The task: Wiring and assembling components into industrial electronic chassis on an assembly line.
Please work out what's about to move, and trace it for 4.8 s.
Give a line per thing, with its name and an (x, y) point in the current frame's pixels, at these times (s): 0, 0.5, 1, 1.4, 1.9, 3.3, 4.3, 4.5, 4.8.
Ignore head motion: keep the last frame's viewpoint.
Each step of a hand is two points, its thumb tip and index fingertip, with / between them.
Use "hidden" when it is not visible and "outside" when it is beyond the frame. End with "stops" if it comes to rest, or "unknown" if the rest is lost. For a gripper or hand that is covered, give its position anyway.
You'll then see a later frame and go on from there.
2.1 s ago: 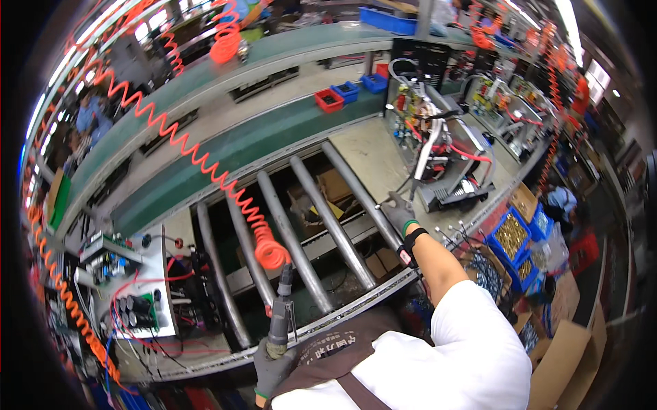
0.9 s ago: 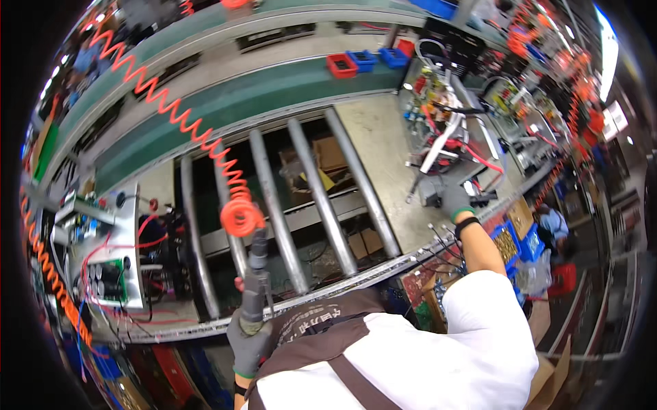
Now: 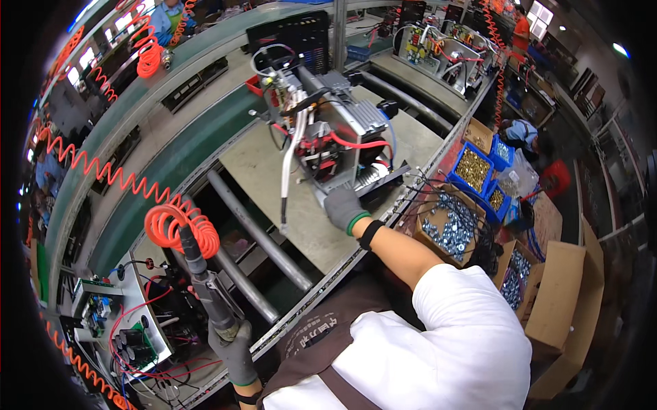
grey pneumatic screwdriver with orange coiled hose: (209, 289) (211, 285) (201, 306) (201, 304) (200, 302) (198, 308) (208, 307) (193, 312) (188, 311)
electronic chassis with black panel and finned compressor: (323, 128) (271, 168) (255, 180) stops
beige pallet board: (318, 174) (296, 198) (293, 212) stops
bundle of black cables with white connectors: (431, 200) (431, 200) (431, 200) (443, 184) (445, 177) (480, 186) (500, 187) (491, 219) (492, 233)
left hand: (244, 325)/(230, 315) (242, 318)/(229, 307) (233, 326)/(221, 316) (232, 321)/(217, 317) (232, 321)/(219, 318) (229, 326)/(219, 322) (237, 329)/(227, 326) (221, 334)/(214, 328) (211, 330)/(209, 325)
right hand: (331, 206)/(333, 205) (319, 265)/(313, 252) (446, 209)/(450, 175) (450, 195)/(451, 183) (450, 191)/(453, 182) (425, 177)/(425, 174) (470, 163)/(472, 159) (457, 171)/(457, 165) (432, 272)/(431, 265)

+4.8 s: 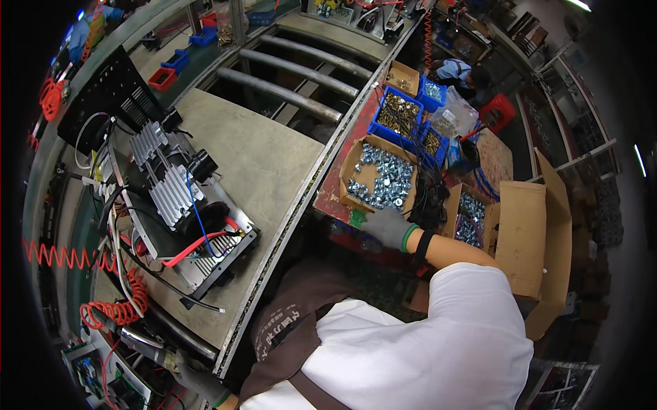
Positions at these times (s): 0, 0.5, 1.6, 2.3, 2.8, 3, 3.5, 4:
grey pneumatic screwdriver with orange coiled hose: (146, 346) (145, 346) (172, 335) (131, 264) (125, 255) stops
electronic chassis with black panel and finned compressor: (164, 190) (164, 190) (158, 200) (159, 195) (167, 192) (165, 189) (176, 217) (179, 232)
left hand: (175, 355)/(173, 350) (176, 350)/(172, 346) (211, 338)/(206, 340) (154, 279)/(144, 278) (194, 290)/(196, 282) (195, 283)/(202, 286) (228, 308)/(232, 310) (242, 346)/(238, 339)
right hand: (371, 236)/(368, 228) (422, 136)/(428, 128) (238, 284)/(218, 281) (226, 286)/(218, 276) (232, 287)/(218, 279) (229, 280)/(217, 273) (257, 297)/(249, 291) (299, 275)/(292, 264)

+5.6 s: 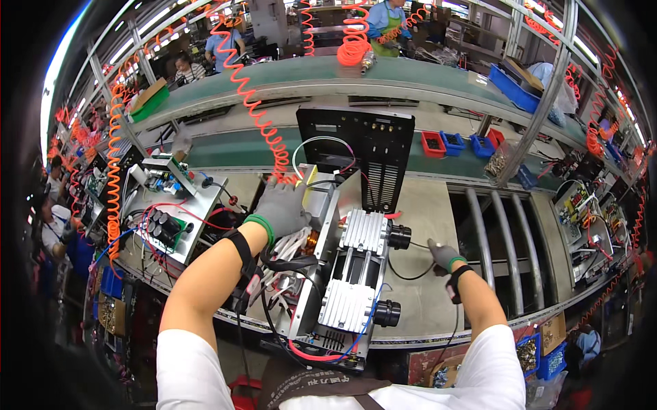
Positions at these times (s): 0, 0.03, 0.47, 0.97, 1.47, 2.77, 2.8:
single black cable with white connector: (413, 276) (414, 275) (421, 262) (421, 262) (421, 262) (411, 220) (413, 223)
left hand: (308, 215)/(302, 185) (307, 216)/(298, 189) (293, 196)/(286, 197) (317, 213)/(320, 190) (287, 186)/(296, 170) (260, 180)/(250, 184) (260, 193)/(250, 198)
right hand: (430, 240)/(435, 258) (435, 240)/(442, 258) (436, 204)/(446, 207) (361, 155)/(355, 146) (408, 189)/(414, 198) (413, 212)/(411, 208) (414, 222)/(412, 219)

